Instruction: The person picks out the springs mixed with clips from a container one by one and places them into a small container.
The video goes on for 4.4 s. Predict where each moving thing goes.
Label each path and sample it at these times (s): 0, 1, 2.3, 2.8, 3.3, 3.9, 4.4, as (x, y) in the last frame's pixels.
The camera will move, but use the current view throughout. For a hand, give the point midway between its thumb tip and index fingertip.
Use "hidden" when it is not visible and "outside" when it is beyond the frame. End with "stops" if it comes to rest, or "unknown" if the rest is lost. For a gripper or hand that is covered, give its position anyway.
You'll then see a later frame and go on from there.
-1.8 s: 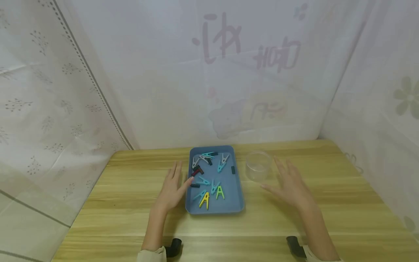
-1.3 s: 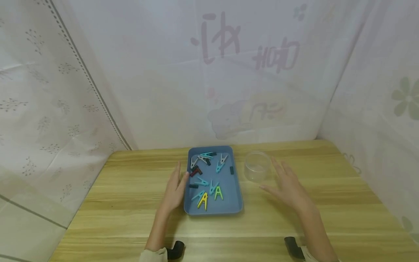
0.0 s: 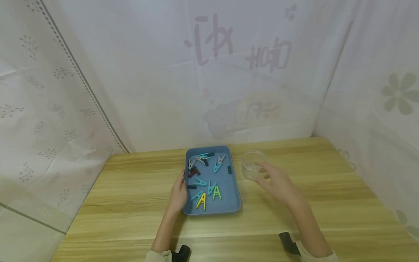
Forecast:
right hand: (262, 171) (242, 169) (237, 171) (237, 171) (237, 173) stops

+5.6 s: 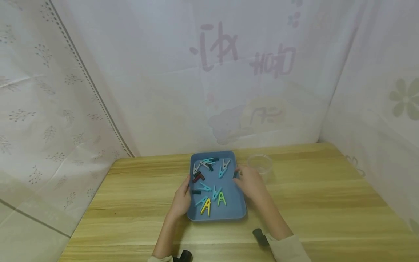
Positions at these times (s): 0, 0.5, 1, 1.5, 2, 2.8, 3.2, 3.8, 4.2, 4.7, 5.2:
dark green spring: (236, 175) (236, 175) (238, 171) (245, 168) (250, 167) (258, 165) (260, 165) (265, 164) (267, 164) (267, 164) hidden
right hand: (242, 176) (243, 176) (245, 171) (252, 169) (257, 168) (265, 166) (267, 166) (272, 165) stops

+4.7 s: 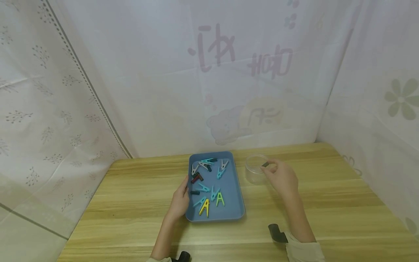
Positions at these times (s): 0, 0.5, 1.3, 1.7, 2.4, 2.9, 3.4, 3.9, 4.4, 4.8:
dark green spring: (265, 164) hidden hidden hidden hidden hidden hidden hidden hidden (266, 178)
right hand: (273, 165) (273, 164) (270, 163) (267, 163) (258, 164) (248, 164) (239, 165) (232, 164) (227, 164) (223, 164)

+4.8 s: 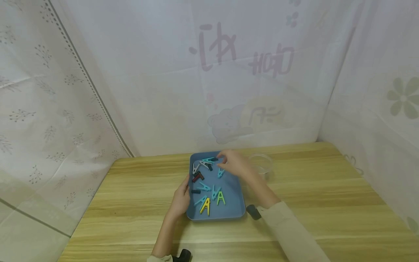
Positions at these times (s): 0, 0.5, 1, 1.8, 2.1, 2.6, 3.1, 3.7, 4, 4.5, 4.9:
right hand: (224, 163) (218, 166) (216, 168) (211, 176) stops

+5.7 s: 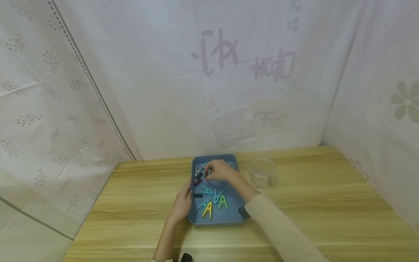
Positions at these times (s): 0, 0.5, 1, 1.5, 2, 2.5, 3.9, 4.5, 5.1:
dark brown spring: (206, 174) (207, 173) (208, 172) (212, 172) (215, 173) (219, 172) (235, 168) (243, 167) (249, 167)
right hand: (213, 178) (213, 177) (215, 177) (218, 176) (221, 175) (225, 174) (242, 169) (250, 169) (256, 168)

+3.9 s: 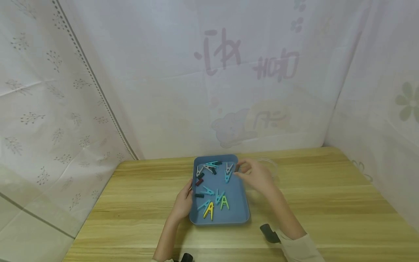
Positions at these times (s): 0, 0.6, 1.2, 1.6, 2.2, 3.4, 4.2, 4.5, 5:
dark brown spring: (237, 168) (245, 167) (251, 167) (256, 167) (262, 165) (267, 167) (269, 168) (262, 185) (262, 185)
right hand: (244, 170) (252, 169) (259, 169) (262, 169) (269, 167) (275, 168) stops

